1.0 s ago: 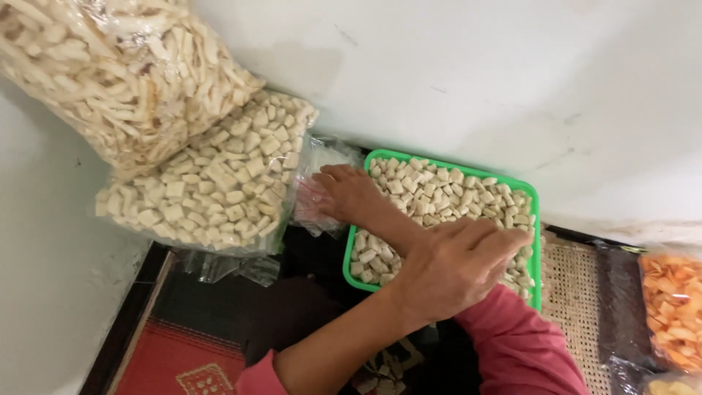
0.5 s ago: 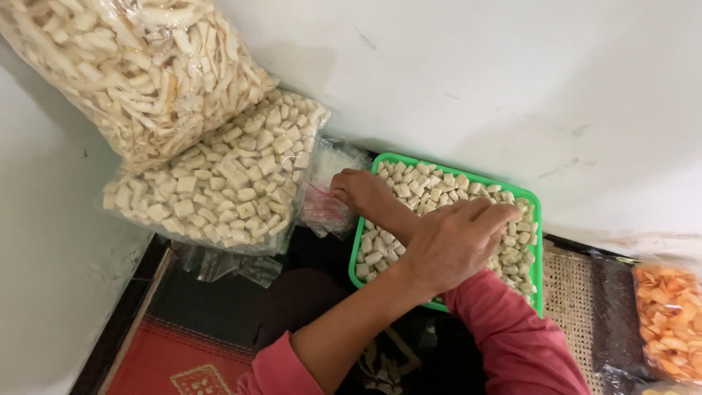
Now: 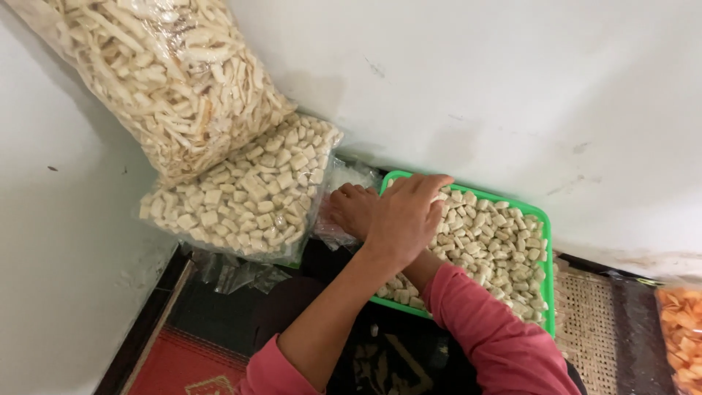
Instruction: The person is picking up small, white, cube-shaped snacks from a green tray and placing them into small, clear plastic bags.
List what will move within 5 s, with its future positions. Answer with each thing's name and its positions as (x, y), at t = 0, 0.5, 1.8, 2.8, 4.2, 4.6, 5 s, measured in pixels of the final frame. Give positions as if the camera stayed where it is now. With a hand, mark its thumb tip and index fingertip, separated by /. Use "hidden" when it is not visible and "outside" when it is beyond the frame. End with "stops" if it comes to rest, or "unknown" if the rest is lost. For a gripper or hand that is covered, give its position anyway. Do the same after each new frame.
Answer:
small clear zip bag: hidden (400, 173) (458, 236) (455, 259) (465, 258) (457, 266) (461, 260)
left hand: (441, 205)/(451, 180) (392, 175)/(408, 150) (447, 233)/(440, 237) (446, 263)/(444, 249) (449, 248)/(447, 253) (451, 253)/(450, 257) (450, 245)/(449, 248)
right hand: (331, 215)/(337, 201) (410, 175)/(409, 175) (457, 254)/(458, 248) (471, 257)/(466, 257) (485, 256)/(490, 244) (476, 260)/(467, 254) (511, 255)/(484, 238)

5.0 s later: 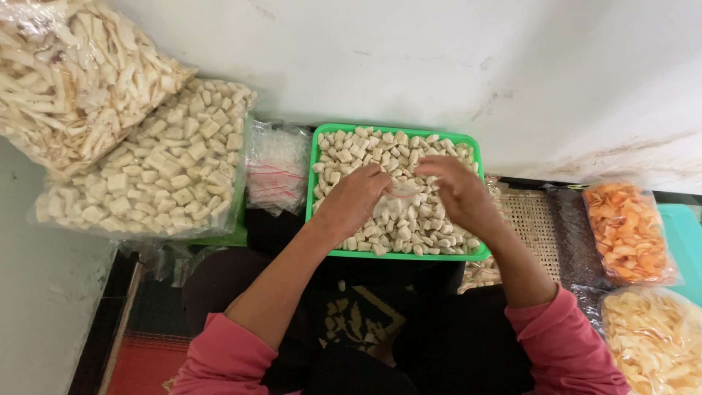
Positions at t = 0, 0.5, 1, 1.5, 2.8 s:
right hand: (445, 183)/(416, 171) (423, 217)/(424, 203) (422, 194)/(426, 183) (407, 193)/(401, 191) (397, 208)/(397, 202)

